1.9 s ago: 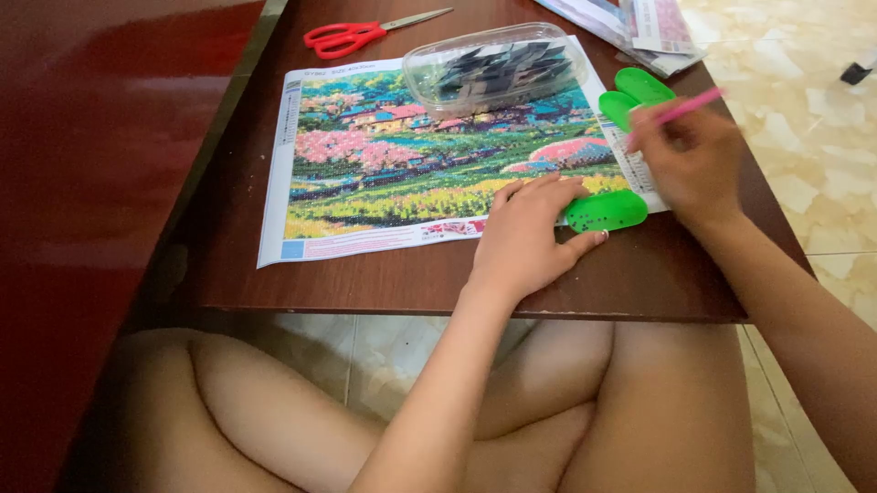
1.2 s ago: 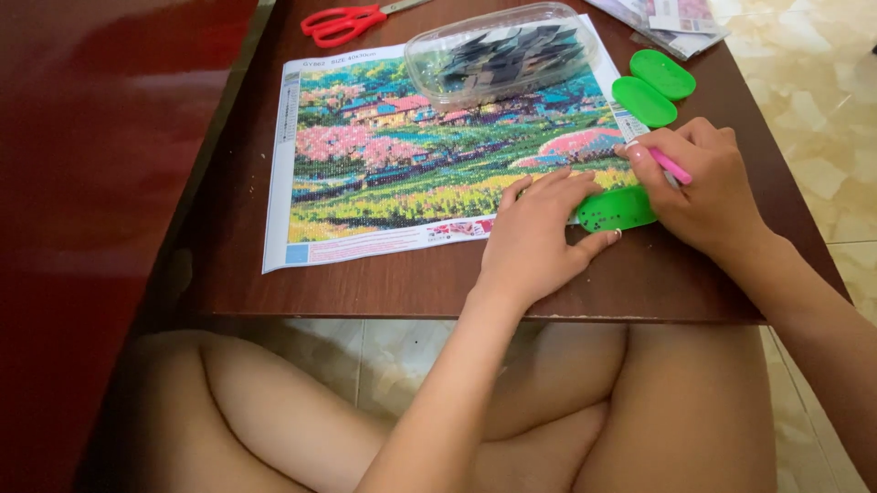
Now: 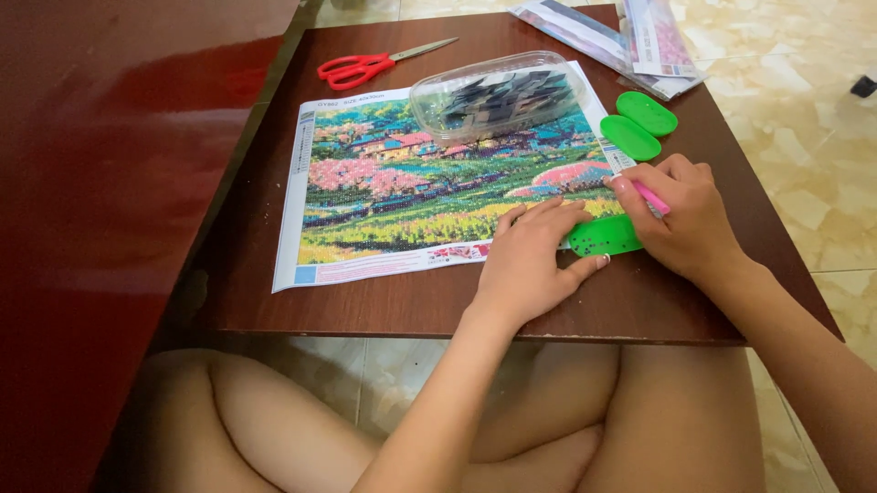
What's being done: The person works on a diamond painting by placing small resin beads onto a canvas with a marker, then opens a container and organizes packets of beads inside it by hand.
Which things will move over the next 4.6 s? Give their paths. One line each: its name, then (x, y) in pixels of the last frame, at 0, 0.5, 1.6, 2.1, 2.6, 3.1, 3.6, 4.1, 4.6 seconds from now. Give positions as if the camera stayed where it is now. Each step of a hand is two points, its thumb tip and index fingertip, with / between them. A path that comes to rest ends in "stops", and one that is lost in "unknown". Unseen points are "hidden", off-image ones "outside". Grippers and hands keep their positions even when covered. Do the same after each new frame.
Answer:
pink applicator pen: (644, 193) (645, 194) (647, 197) (647, 200) (648, 203) (647, 206) (647, 208) stops

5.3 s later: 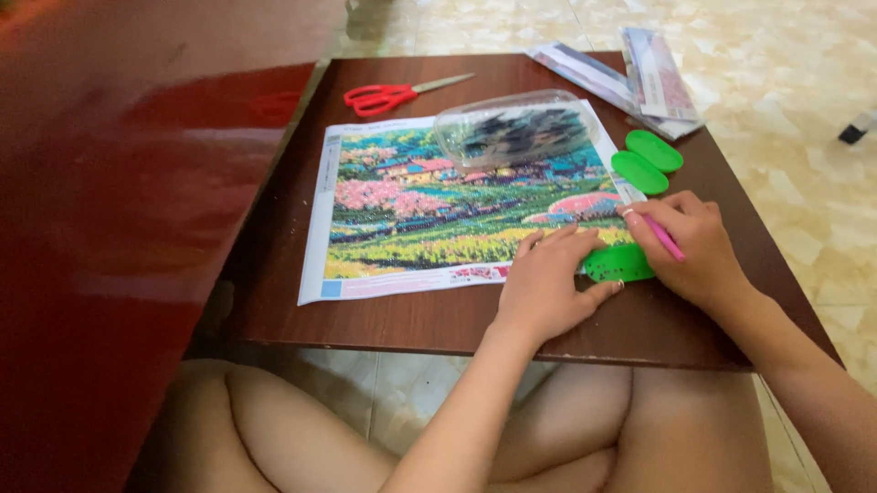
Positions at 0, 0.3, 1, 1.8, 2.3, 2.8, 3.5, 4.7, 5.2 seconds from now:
pink applicator pen: (656, 230) (656, 241) (518, 240) (525, 206) (673, 261) (648, 254) (554, 275) (576, 243) (541, 249)
green oval tray with dark beads: (621, 263) (621, 263) (621, 263) (621, 263) (621, 263) (603, 251) (512, 271) (500, 270) (500, 270)
left hand: (610, 288)/(600, 248) (613, 281)/(600, 231) (422, 217)/(404, 197) (446, 209)/(415, 186) (446, 212)/(410, 187) (447, 211)/(411, 187) (429, 220)/(415, 196) (413, 293)/(391, 257) (412, 287)/(397, 253)
right hand: (634, 227)/(631, 215) (630, 237)/(619, 217) (484, 238)/(497, 203) (493, 205)/(512, 180) (611, 298)/(630, 239) (593, 280)/(607, 233) (501, 299)/(510, 258) (550, 237)/(551, 212) (504, 246)/(504, 262)

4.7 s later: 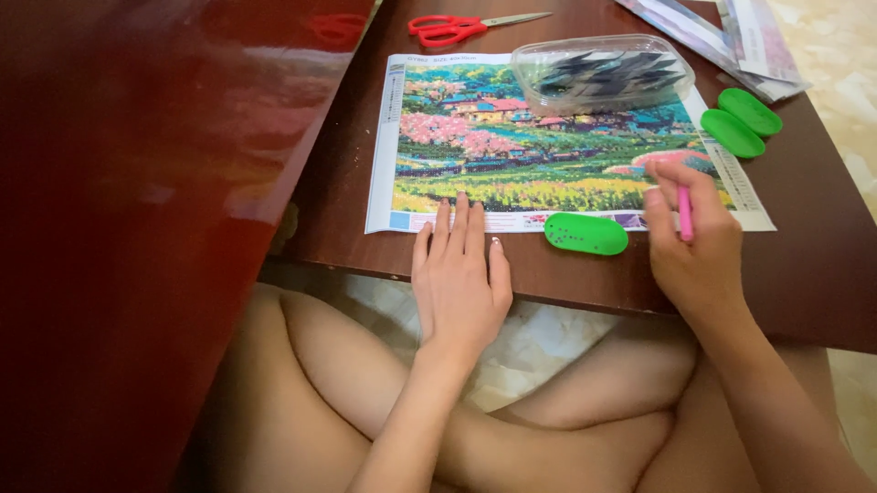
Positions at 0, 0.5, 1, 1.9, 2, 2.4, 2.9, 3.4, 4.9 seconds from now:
pink applicator pen: (684, 208) (651, 211) (614, 217) (505, 129) (491, 129) (471, 130) (467, 132) (498, 110) (547, 238)
green oval tray with dark beads: (586, 234) (586, 234) (586, 234) (586, 234) (586, 234) (586, 234) (586, 234) (586, 234) (515, 231)
left hand: (495, 247)/(474, 208) (496, 241)/(479, 205) (495, 241)/(476, 204) (459, 209)/(429, 172) (457, 207)/(429, 174) (452, 207)/(419, 180) (452, 211)/(418, 181) (454, 211)/(422, 179) (439, 202)/(419, 168)
right hand: (654, 201)/(659, 173) (607, 204)/(603, 222) (575, 214)/(578, 229) (474, 129)/(473, 141) (465, 128)/(467, 143) (445, 135)/(448, 149) (439, 139)/(443, 153) (464, 115)/(460, 124) (512, 255)/(513, 207)

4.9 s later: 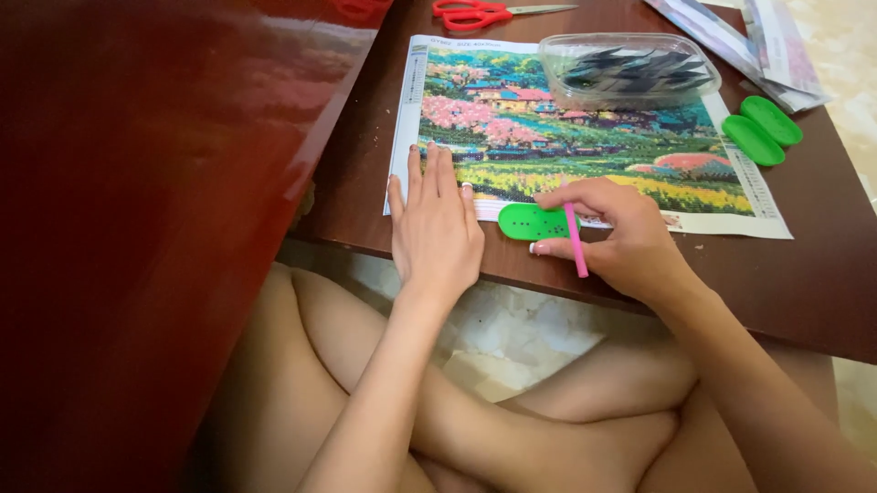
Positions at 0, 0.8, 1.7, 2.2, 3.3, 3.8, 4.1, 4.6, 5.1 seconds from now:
pink applicator pen: (573, 233) (601, 172) (578, 160) (506, 111) (575, 95) (676, 181) stops
left hand: (463, 189)/(444, 152) (462, 198)/(448, 165) (463, 199)/(448, 167) (464, 198)/(444, 167) (464, 199)/(444, 166) (477, 186)/(473, 163) (473, 182)/(475, 163) (495, 181)/(460, 159) (495, 178)/(461, 160)
right hand: (535, 248)/(541, 199) (556, 176)/(549, 194) (537, 171)/(528, 186) (475, 126)/(469, 136) (535, 106)/(527, 119) (633, 184)/(625, 192) (638, 177)/(625, 191) stops

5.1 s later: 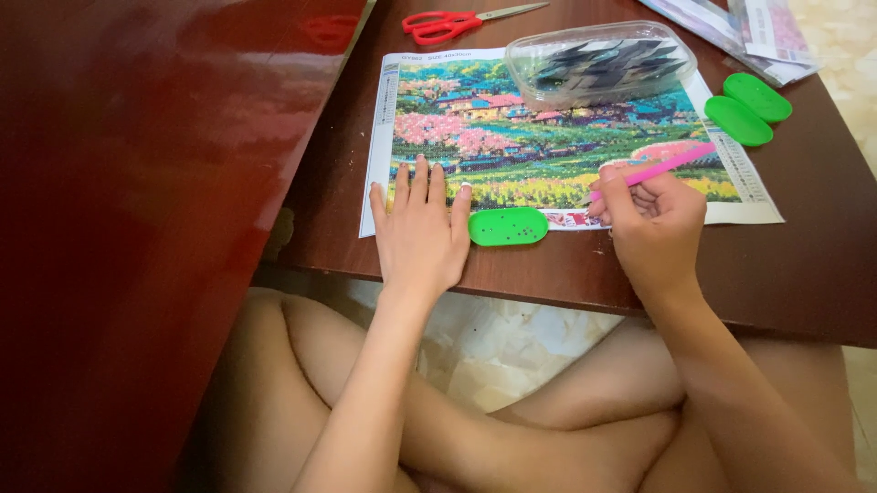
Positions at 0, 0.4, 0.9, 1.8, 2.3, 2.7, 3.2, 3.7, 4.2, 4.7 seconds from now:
pink applicator pen: (651, 171) (652, 172) (652, 174) (575, 181) (557, 183) (563, 164) (557, 179) (563, 176) (552, 115) (476, 118)
left hand: (467, 188)/(438, 172) (469, 187)/(428, 170) (470, 188)/(428, 172) (453, 186)/(427, 169) (449, 188)/(425, 168) (420, 223)/(373, 169) (416, 219)/(375, 172) (416, 218)/(375, 174) (420, 217)/(386, 169) (431, 196)/(418, 170)
right hand: (609, 172)/(598, 188) (609, 172)/(600, 186) (612, 169)/(601, 188) (536, 188)/(532, 199) (523, 195)/(521, 208) (526, 179)/(523, 197) (526, 188)/(522, 210) (528, 187)/(523, 203) (509, 135)/(505, 146) (450, 137)/(445, 145)

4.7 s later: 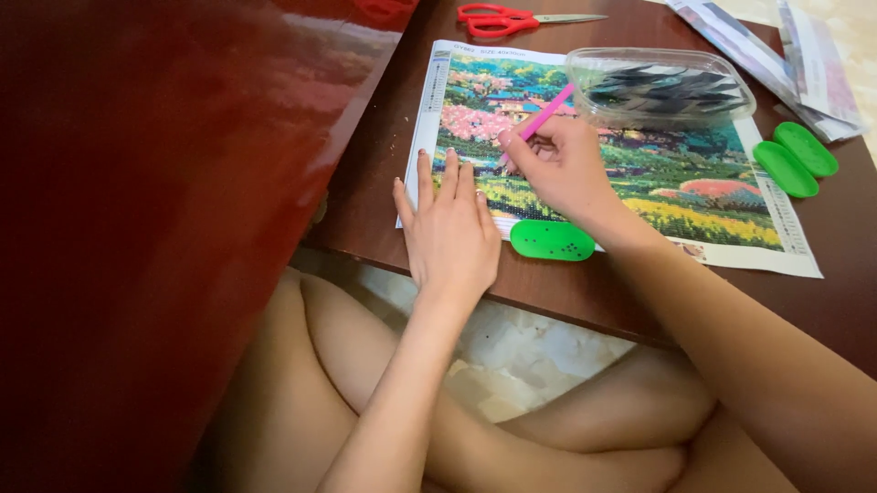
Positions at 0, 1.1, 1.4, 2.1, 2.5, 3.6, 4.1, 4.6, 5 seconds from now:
pink applicator pen: (537, 123) (541, 131) (544, 130) (546, 121) (545, 130) (521, 120) (522, 124) (636, 163) (607, 218)
left hand: (478, 197)/(465, 167) (476, 200)/(463, 170) (477, 201)/(464, 170) (476, 200)/(463, 169) (476, 200)/(464, 170) (475, 200)/(463, 170) (477, 201)/(464, 170) (498, 202)/(489, 175) (495, 199)/(480, 169)
right hand: (506, 139)/(499, 146) (515, 147)/(512, 158) (519, 145)/(515, 158) (515, 135)/(514, 150) (518, 149)/(515, 159) (499, 141)/(496, 149) (499, 144)/(496, 153) (575, 171)/(569, 195) (571, 224)/(562, 236)

